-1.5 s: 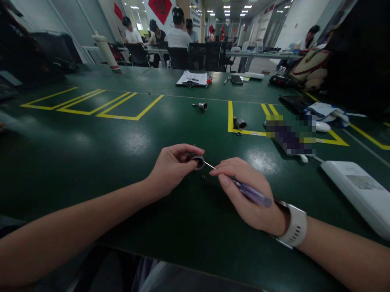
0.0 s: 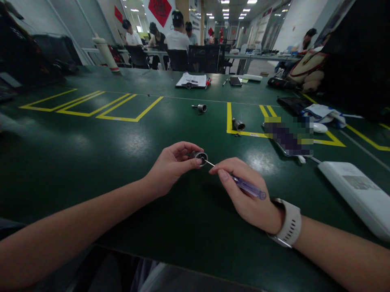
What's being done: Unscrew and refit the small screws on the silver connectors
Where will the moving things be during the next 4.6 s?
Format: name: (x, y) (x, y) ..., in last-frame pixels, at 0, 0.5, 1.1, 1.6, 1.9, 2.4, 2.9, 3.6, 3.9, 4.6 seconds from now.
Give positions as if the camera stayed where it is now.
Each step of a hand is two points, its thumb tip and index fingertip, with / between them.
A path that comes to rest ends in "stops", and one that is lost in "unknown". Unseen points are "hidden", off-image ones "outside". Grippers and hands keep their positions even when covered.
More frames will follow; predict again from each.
silver cylindrical connector: (201, 159) (198, 163) (197, 158) (199, 137) (200, 141) (203, 148) (202, 146) (203, 148) (203, 149) (205, 155)
purple-handled screwdriver: (236, 180) (231, 185) (240, 169) (236, 166) (234, 162) (230, 164) (224, 155) (220, 153) (218, 155) (220, 158)
left hand: (205, 162)/(203, 152) (202, 163)/(203, 157) (201, 171)/(206, 150) (209, 141)/(201, 134) (213, 146)/(203, 145) (213, 147)/(205, 149) (212, 146)/(204, 148) (213, 150)/(205, 151) (213, 150)/(205, 151) (214, 157)/(207, 158)
right hand: (222, 174)/(210, 174) (216, 180)/(204, 176) (224, 164)/(216, 169) (223, 164)/(223, 165) (227, 161)/(217, 159) (220, 162)/(211, 160) (226, 157)/(216, 155) (228, 154)/(221, 155) (228, 154)/(220, 156) (228, 151)/(222, 160)

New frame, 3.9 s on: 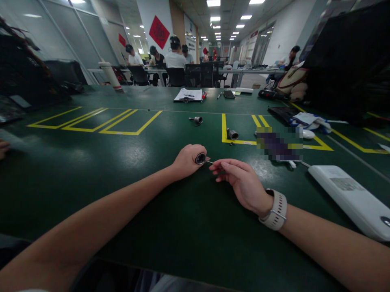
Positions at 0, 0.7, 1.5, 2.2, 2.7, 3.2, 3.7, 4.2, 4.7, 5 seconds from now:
silver cylindrical connector: (200, 159) (203, 164) (194, 158) (197, 163) (196, 162) (197, 163) (195, 162) (195, 160) (194, 160) (192, 159)
purple-handled screwdriver: (213, 164) (215, 166) (208, 160) (221, 161) (225, 163) (224, 164) (224, 164) (223, 168) (221, 165) (208, 161)
left hand: (209, 159)/(202, 161) (211, 166)/(205, 167) (204, 160)/(199, 162) (204, 163)/(199, 164) (203, 163)/(198, 163) (201, 164)/(199, 164) (203, 163)/(198, 164) stops
right hand: (222, 163)/(215, 165) (222, 159)/(217, 168) (217, 153)/(211, 159) (221, 151)/(217, 160) (221, 154)/(219, 164) (216, 155)/(212, 165) (218, 156)/(213, 165) (211, 162)/(207, 173) (215, 158)/(208, 166) (216, 155)/(208, 160)

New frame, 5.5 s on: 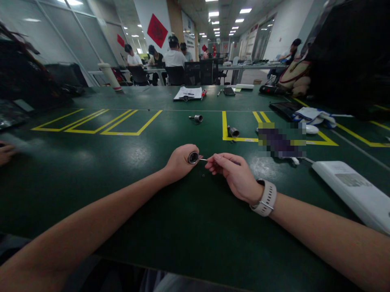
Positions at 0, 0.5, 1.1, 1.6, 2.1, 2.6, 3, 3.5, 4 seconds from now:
purple-handled screwdriver: (217, 161) (219, 162) (209, 160) (207, 159) (214, 164) (219, 163) (223, 163) stops
right hand: (214, 156)/(208, 161) (214, 156)/(207, 162) (216, 154)/(209, 160) (216, 152)/(210, 160) (216, 155)/(212, 165) (217, 155)/(212, 163) (219, 154)/(216, 165) (211, 159)/(205, 167) (217, 157)/(210, 166)

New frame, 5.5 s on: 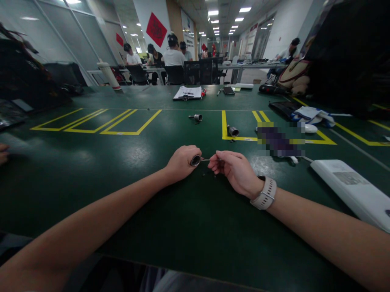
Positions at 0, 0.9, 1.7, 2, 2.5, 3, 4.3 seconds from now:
silver cylindrical connector: (196, 161) (196, 159) (197, 164) (194, 158) hidden hidden (209, 158)
purple-handled screwdriver: (212, 160) (222, 160) (232, 158) (233, 153) (232, 152) (231, 153) (248, 176)
left hand: (201, 159)/(197, 162) (198, 157)/(197, 160) (207, 166)/(204, 166) (206, 161)/(198, 159) (209, 161)/(208, 163) (224, 196)/(220, 197) (214, 170)/(216, 159)
right hand: (216, 152)/(212, 161) (223, 151)/(220, 160) (228, 150)/(227, 158) (232, 146)/(232, 152) (230, 146)/(228, 151) (230, 145)/(228, 151) (236, 172)/(235, 185)

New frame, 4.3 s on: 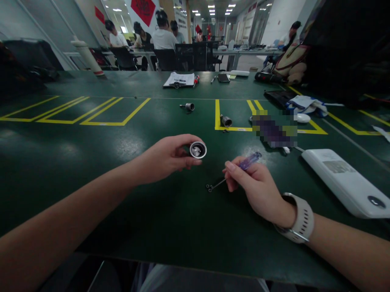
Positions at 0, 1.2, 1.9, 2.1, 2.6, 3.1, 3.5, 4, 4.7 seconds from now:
silver cylindrical connector: (198, 150) (199, 166) (202, 169) (202, 169) (201, 171) (199, 171) stops
purple-handled screwdriver: (238, 169) (253, 195) (235, 206) (236, 206) (239, 203) (239, 172) (240, 187) (229, 211) (229, 211)
left hand: (202, 163)/(205, 151) (199, 171)/(204, 155) (202, 175)/(208, 159) (202, 174)/(207, 158) (202, 174)/(207, 161) (200, 174)/(207, 161) (201, 173)/(206, 160) stops
right hand: (226, 164)/(225, 178) (231, 193)/(224, 198) (218, 203)/(209, 203) (217, 201)/(210, 200) (220, 201)/(212, 199) (229, 171)/(222, 176) (225, 187)/(216, 188) (214, 206)/(205, 207) (213, 209)/(204, 204)

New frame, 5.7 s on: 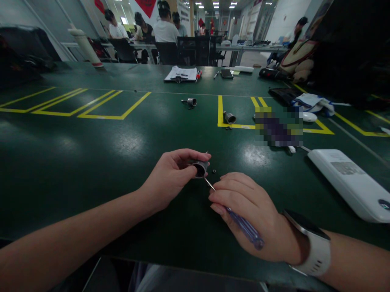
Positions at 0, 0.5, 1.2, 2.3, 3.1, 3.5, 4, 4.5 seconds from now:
silver cylindrical connector: (199, 169) (195, 162) (196, 156) (201, 171) (196, 166) (200, 163) stops
purple-handled screwdriver: (232, 213) (248, 169) (226, 210) (237, 219) (244, 163) (244, 154) (256, 195) (264, 181)
small dark screw: hidden (209, 185) (206, 177) hidden hidden hidden hidden hidden
small dark screw: (214, 171) (214, 171) (214, 171) (214, 171) (212, 172) (216, 170) (211, 161) hidden
left hand: (206, 169)/(211, 161) (202, 162)/(205, 153) (205, 165)/(205, 147) (207, 171)/(214, 161) (204, 166)/(209, 158) (206, 169)/(205, 154) (206, 166)/(202, 153) (206, 165)/(202, 152)
right hand: (217, 210)/(207, 205) (239, 164)/(238, 178) (215, 205)/(212, 208) (218, 206)/(214, 207) (234, 158)/(232, 168) (234, 148)/(232, 159) (236, 188)/(228, 191) (240, 173)/(236, 184)

